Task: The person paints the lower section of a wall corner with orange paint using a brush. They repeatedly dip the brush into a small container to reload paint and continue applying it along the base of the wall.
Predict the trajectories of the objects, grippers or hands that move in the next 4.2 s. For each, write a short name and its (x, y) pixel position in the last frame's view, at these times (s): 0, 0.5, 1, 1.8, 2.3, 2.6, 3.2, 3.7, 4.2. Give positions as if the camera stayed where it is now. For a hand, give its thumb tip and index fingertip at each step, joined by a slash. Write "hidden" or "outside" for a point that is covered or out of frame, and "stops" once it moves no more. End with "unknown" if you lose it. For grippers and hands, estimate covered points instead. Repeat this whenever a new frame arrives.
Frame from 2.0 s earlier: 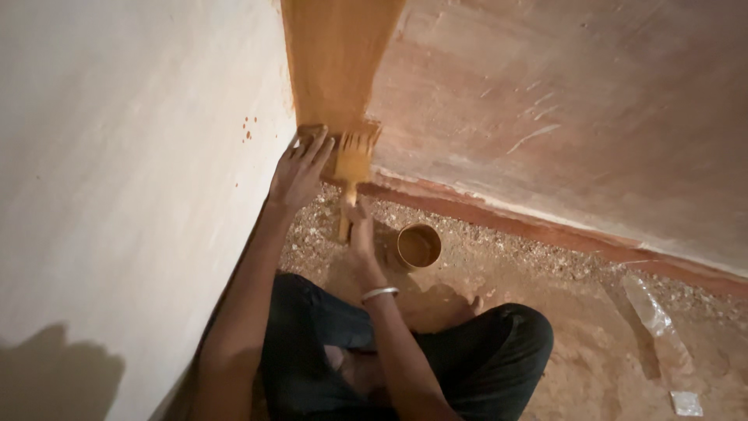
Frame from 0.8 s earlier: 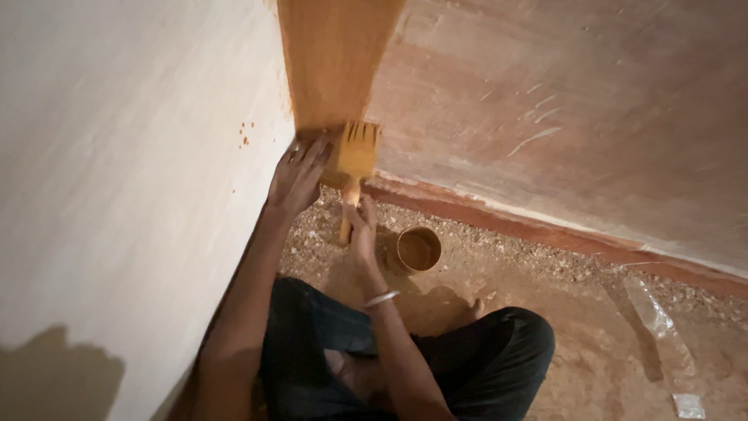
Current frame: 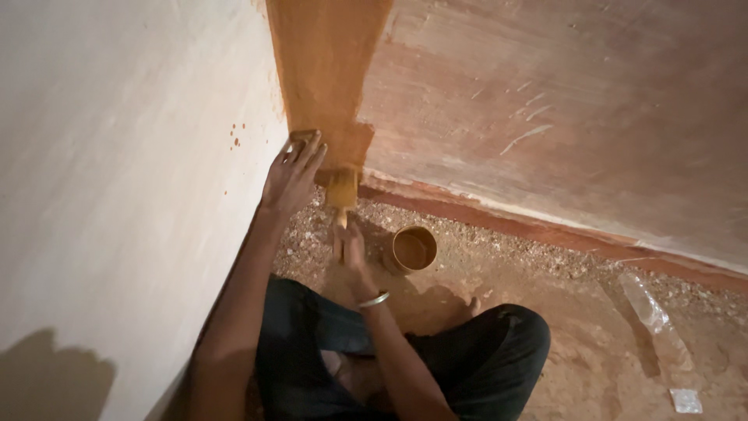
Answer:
wide paintbrush with wooden handle: (341, 205) (349, 171) (354, 167) (344, 171) (350, 155) (333, 198) (337, 165) (341, 152) (325, 207)
left hand: (305, 173)/(323, 142) (298, 178)/(321, 147) (300, 172)/(321, 144) (306, 160)/(313, 125) (300, 161)/(308, 119) (303, 163)/(311, 123) (305, 140)/(298, 116) (302, 145)/(303, 118) (295, 144)/(307, 119)
right hand: (337, 219)/(333, 217) (348, 209)/(343, 199) (349, 205)/(344, 198) (339, 203)/(335, 196) (344, 196)/(344, 180) (330, 214)/(327, 209) (334, 199)/(331, 191) (335, 196)/(333, 183) (326, 215)/(322, 213)

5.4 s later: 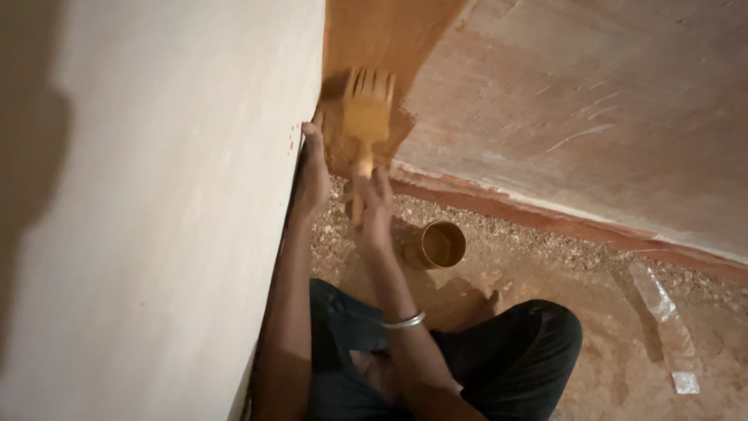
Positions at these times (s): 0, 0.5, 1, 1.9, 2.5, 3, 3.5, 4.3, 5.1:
wide paintbrush with wooden handle: (366, 137) (366, 156) (342, 193) (339, 201) (341, 196) (364, 146) (341, 191) (441, 219) (443, 247)
left hand: (306, 129)/(317, 108) (311, 126)/(319, 106) (307, 128)/(322, 108) (310, 128)/(322, 112) (312, 131)/(319, 113) (310, 128)/(317, 113) (313, 127)/(322, 117) (382, 189)/(370, 176) (405, 254)/(398, 236)
right hand: (364, 180)/(366, 164) (367, 188)/(362, 179) (338, 212)/(336, 211) (339, 207)/(330, 210) (338, 213)/(335, 215) (358, 198)/(358, 186) (339, 208)/(334, 204) (463, 259)/(460, 235) (461, 257)/(448, 248)

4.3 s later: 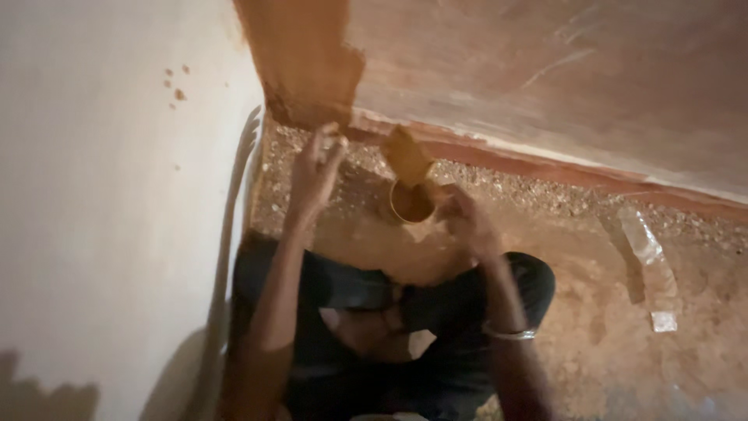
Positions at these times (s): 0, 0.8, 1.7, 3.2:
wide paintbrush with wooden handle: (415, 171) (419, 200) (442, 204) (315, 177)
small round paint container: (411, 200) (408, 201) (408, 197) (464, 197)
left hand: (343, 141)/(334, 127) (381, 209)/(374, 190) (386, 192)/(379, 184) (279, 152)/(283, 144)
right hand: (438, 213)/(435, 187) (438, 210)/(424, 201) (476, 224)/(462, 207) (326, 193)/(316, 190)

